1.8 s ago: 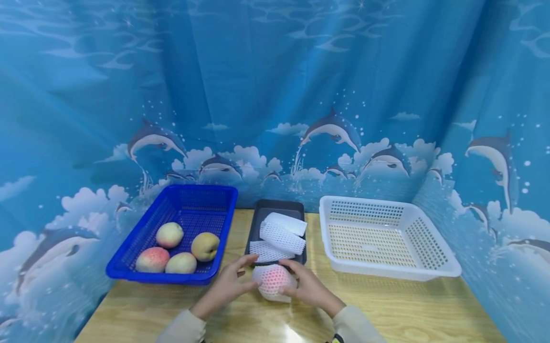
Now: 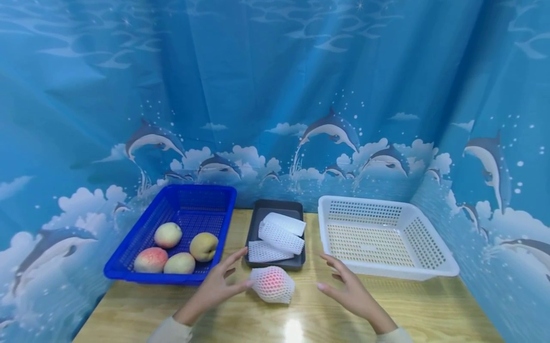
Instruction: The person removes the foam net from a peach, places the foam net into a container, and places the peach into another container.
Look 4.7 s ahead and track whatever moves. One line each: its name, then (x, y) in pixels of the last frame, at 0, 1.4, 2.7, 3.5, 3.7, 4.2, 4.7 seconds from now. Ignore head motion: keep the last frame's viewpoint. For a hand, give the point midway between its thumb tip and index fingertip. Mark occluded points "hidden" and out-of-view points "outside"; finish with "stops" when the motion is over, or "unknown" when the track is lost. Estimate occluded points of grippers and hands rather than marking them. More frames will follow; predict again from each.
pink and yellow peach: (274, 284) (274, 284) (271, 285) (276, 278) (281, 271) (289, 254) (293, 253)
white foam net: (273, 285) (273, 285) (269, 284) (273, 277) (278, 269) (287, 253) (289, 252)
left hand: (249, 265) (254, 270) (255, 276) (255, 264) (254, 257) (257, 242) (264, 240)
right hand: (319, 268) (292, 275) (269, 284) (274, 276) (278, 269) (286, 253) (290, 250)

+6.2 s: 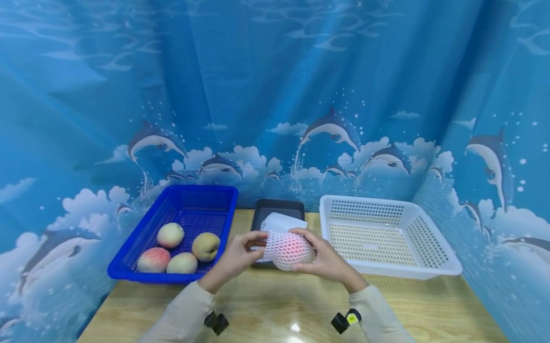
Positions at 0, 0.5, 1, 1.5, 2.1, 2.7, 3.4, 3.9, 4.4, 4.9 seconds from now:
pink and yellow peach: (291, 252) (289, 250) (283, 249) (277, 250) (271, 252) (267, 250) (263, 249) (258, 249) (250, 248) (239, 248)
white foam net: (289, 251) (288, 249) (286, 250) (283, 250) (279, 253) (279, 251) (283, 251) (286, 251) (292, 243) (293, 237)
left hand: (269, 244) (272, 247) (271, 250) (270, 255) (268, 255) (266, 250) (263, 246) (258, 246) (249, 244) (238, 244)
right hand: (289, 248) (289, 247) (290, 246) (291, 247) (289, 251) (292, 250) (297, 249) (300, 248) (308, 238) (307, 234)

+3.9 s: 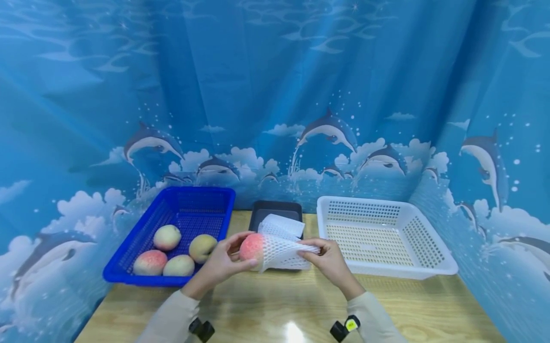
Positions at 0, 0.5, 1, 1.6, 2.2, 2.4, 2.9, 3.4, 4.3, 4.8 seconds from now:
pink and yellow peach: (255, 251) (248, 250) (237, 250) (212, 244) (191, 232) (188, 228) (188, 220) (190, 210) (193, 218) (195, 225)
white foam net: (284, 252) (289, 244) (290, 238) (284, 241) (277, 246) (275, 249) (274, 251) stops
left hand: (255, 247) (246, 245) (236, 245) (210, 240) (189, 226) (185, 222) (186, 213) (188, 205) (190, 215) (191, 223)
right hand: (297, 249) (305, 239) (305, 235) (295, 236) (287, 241) (285, 243) (283, 247) stops

